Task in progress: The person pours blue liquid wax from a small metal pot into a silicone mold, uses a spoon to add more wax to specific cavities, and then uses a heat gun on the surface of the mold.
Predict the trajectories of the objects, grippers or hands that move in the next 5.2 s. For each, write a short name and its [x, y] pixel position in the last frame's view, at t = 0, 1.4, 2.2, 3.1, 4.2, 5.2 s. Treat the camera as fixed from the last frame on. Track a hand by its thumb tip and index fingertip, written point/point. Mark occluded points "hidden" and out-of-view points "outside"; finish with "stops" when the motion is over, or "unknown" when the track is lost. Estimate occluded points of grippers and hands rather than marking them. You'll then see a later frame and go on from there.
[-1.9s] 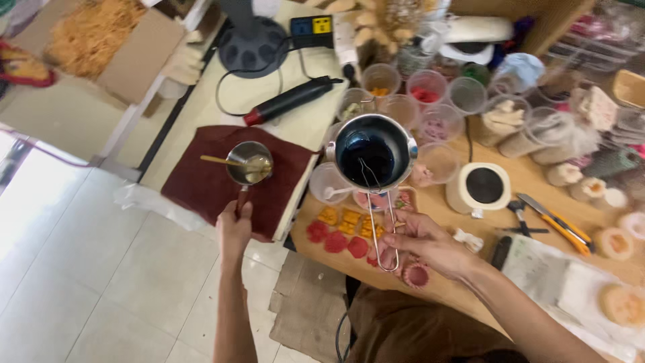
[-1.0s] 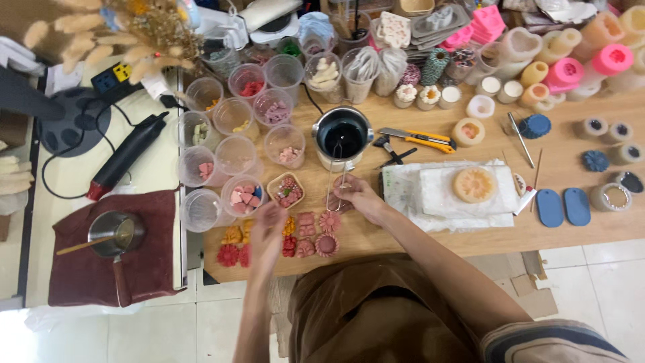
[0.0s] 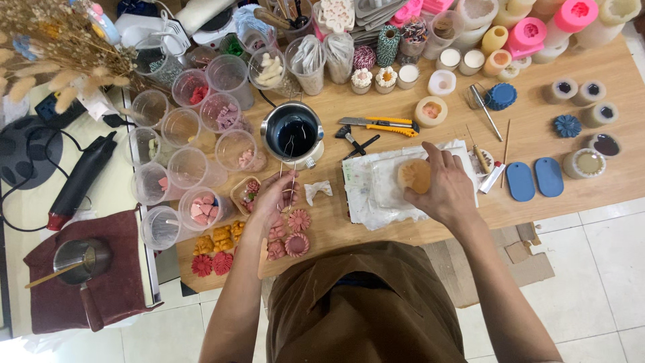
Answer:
steel melting pot with wire handle: [292, 133] [336, 165] [363, 160] [378, 148] [385, 149] [389, 148]
metal spoon with wire handle: [290, 145] [338, 181] [365, 159] [405, 143] [413, 144] [416, 146]
round silicone flower mold: [414, 176] [399, 180] stops
left hand: [292, 172]/[297, 176] [317, 216]/[310, 224] [334, 217]/[327, 225] [348, 196]/[338, 200] [350, 194]/[340, 196] [354, 194]/[343, 195]
right hand: [408, 194]/[428, 145] [349, 179]/[345, 174] [385, 152]/[393, 150] [441, 151]/[438, 153] [446, 156]/[442, 156] [449, 158]/[444, 159]

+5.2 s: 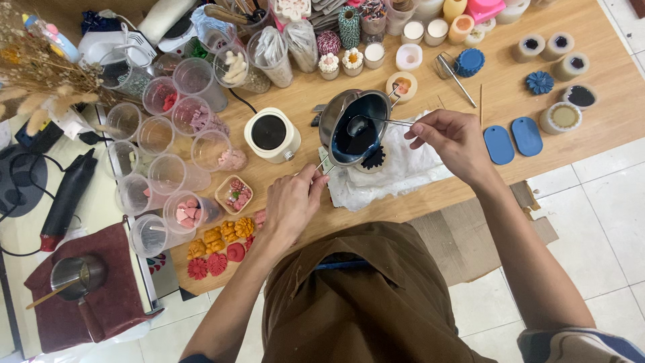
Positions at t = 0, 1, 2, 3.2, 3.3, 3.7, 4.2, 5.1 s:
steel melting pot with wire handle: [356, 127] [357, 126] [357, 124] [359, 125] [359, 125] [358, 124] [348, 119] [331, 119]
metal spoon with wire handle: [383, 121] [384, 121] [384, 120] [386, 121] [386, 122] [386, 121] [384, 117] [400, 127]
left hand: [327, 178]/[318, 180] [328, 177]/[317, 181] [327, 177]/[317, 180] [329, 176]/[318, 180] [328, 175]/[318, 179] [328, 175]/[317, 178] [323, 172]/[314, 180] [312, 171]/[306, 182]
right hand: [416, 128]/[413, 131] [419, 128]/[415, 129] [418, 131]/[416, 131] [419, 131]/[417, 132] [419, 131]/[417, 132] [420, 130]/[417, 132] [418, 129]/[414, 130] [444, 141]/[438, 146]

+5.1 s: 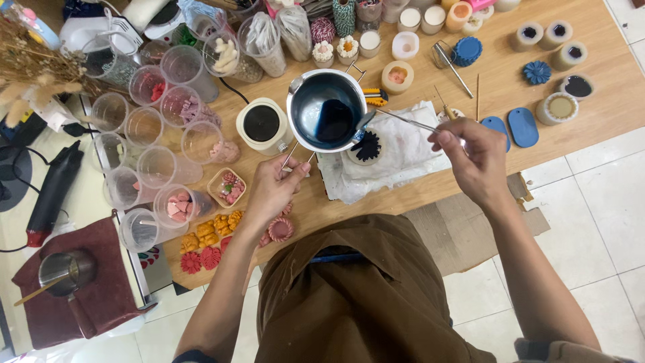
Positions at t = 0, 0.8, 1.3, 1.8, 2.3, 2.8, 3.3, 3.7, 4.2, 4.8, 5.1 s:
steel melting pot with wire handle: [326, 111] [320, 110] [320, 109] [319, 108] [339, 110] [342, 117] [301, 120] [291, 123] [295, 124] [297, 122] [305, 116]
metal spoon with wire handle: [397, 118] [404, 149] [404, 146] [397, 132] [381, 110] [371, 116] [331, 110] [323, 112] [327, 114] [329, 112] [336, 108]
round silicone flower mold: [366, 147] [366, 147] [366, 147] [366, 147] [366, 147] [366, 147] [366, 147] [365, 146] [373, 144] [408, 132] [443, 115]
left hand: [307, 165]/[301, 176] [304, 164]/[298, 174] [302, 164]/[298, 175] [302, 165]/[297, 176] [316, 170]/[309, 179] [318, 173]/[313, 184] [285, 178]/[282, 190] [278, 183]/[277, 193] [282, 182]/[280, 192] [284, 182]/[283, 191] [290, 174]/[288, 185]
right hand: [441, 132]/[436, 137] [433, 164]/[438, 165] [432, 161]/[438, 161] [432, 149]/[438, 150] [415, 105]/[420, 112] [400, 95]/[396, 97] [368, 168]/[375, 112] [370, 172]/[361, 124] [375, 167]/[370, 124] [407, 156]/[407, 110] [439, 139]/[445, 93]

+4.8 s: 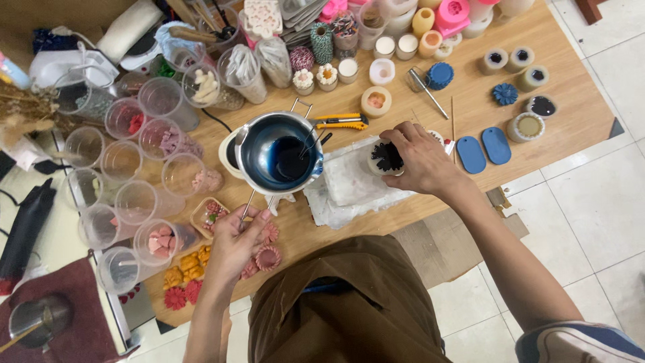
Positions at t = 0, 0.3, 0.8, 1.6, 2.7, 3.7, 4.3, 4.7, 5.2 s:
steel melting pot with wire handle: [278, 152] [286, 146] [315, 116] [335, 89] [303, 104] [238, 163] [229, 172] [226, 174] [229, 181]
metal spoon with wire handle: [309, 141] [316, 137] [346, 109] [367, 86] [336, 92] [261, 147] [250, 157] [246, 157] [251, 165]
round silicone flower mold: [387, 156] [421, 137] [468, 114] [475, 99] [474, 113] stops
left hand: [267, 213]/[267, 221] [273, 205]/[272, 214] [297, 174]/[294, 183] [318, 139]/[314, 147] [288, 164]/[286, 173] [238, 223]/[239, 231] [234, 229]/[237, 237] [234, 232]/[236, 239] [235, 237]/[237, 244]
right hand: [387, 181]/[385, 136] [417, 163]/[420, 119] [460, 135]/[473, 94] [467, 114]/[486, 82] [446, 150]/[449, 150] [378, 160]/[382, 160] [322, 246]/[316, 230] [319, 275]/[319, 268] [289, 317]/[292, 281]

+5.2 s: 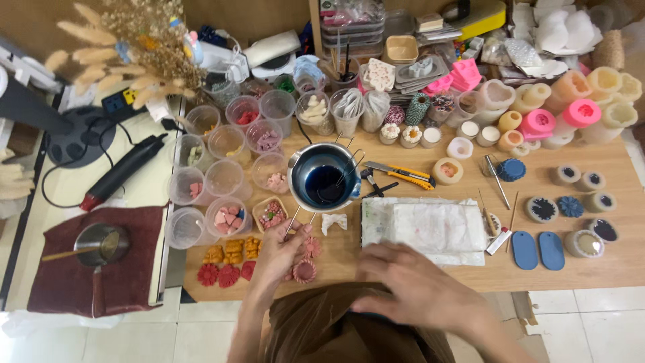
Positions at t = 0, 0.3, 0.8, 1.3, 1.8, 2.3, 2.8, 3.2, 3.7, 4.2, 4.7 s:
steel melting pot with wire handle: [324, 177] [316, 178] [333, 173] [328, 170] [332, 169] [354, 144] [349, 139] [364, 131] [364, 159] [379, 174] [393, 176]
metal spoon with wire handle: [348, 171] [341, 170] [359, 166] [354, 162] [359, 163] [377, 139] [374, 134] [390, 121] [391, 155] [397, 178] [420, 171]
small orange silicone mold: [510, 140] [510, 140] [510, 140] [510, 140] [510, 140] [510, 140] [511, 142] [460, 173] [408, 209] stops
left hand: [309, 227]/[307, 235] [296, 230]/[296, 236] [317, 223]/[313, 233] [310, 222]/[306, 231] [312, 220]/[310, 228] [334, 191]/[331, 200] [333, 185]/[329, 193] [346, 179]/[344, 185] [338, 211]/[335, 218] [348, 221]/[340, 227] [360, 219]/[350, 223]
right hand: [357, 311]/[365, 281] [359, 325]/[361, 287] [369, 338]/[366, 297] [413, 331]/[406, 292] [457, 283]/[447, 251] [514, 155]/[524, 143] [510, 148]/[517, 145] [470, 188]/[474, 178] [421, 194]/[428, 181] [416, 172]/[413, 175] [446, 182]/[440, 185]

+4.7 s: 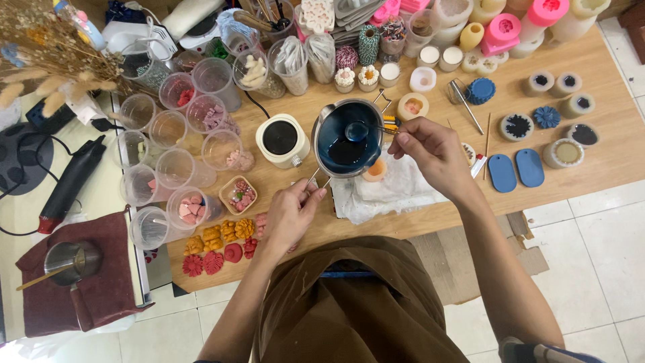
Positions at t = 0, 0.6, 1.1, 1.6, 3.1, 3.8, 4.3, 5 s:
steel melting pot with wire handle: [349, 138] [358, 138] [362, 138] [366, 139] [374, 138] [377, 136] stops
metal spoon with wire handle: [373, 129] [383, 131] [387, 134] [391, 137] [404, 151] [398, 158] [402, 157] [407, 160]
right hand: [401, 136]/[397, 139] [408, 149]/[404, 153] [412, 155]/[407, 159] [411, 158]/[408, 162] [416, 169]/[413, 174] [410, 176]/[409, 178] [412, 175]/[409, 176] [423, 180]/[421, 182]

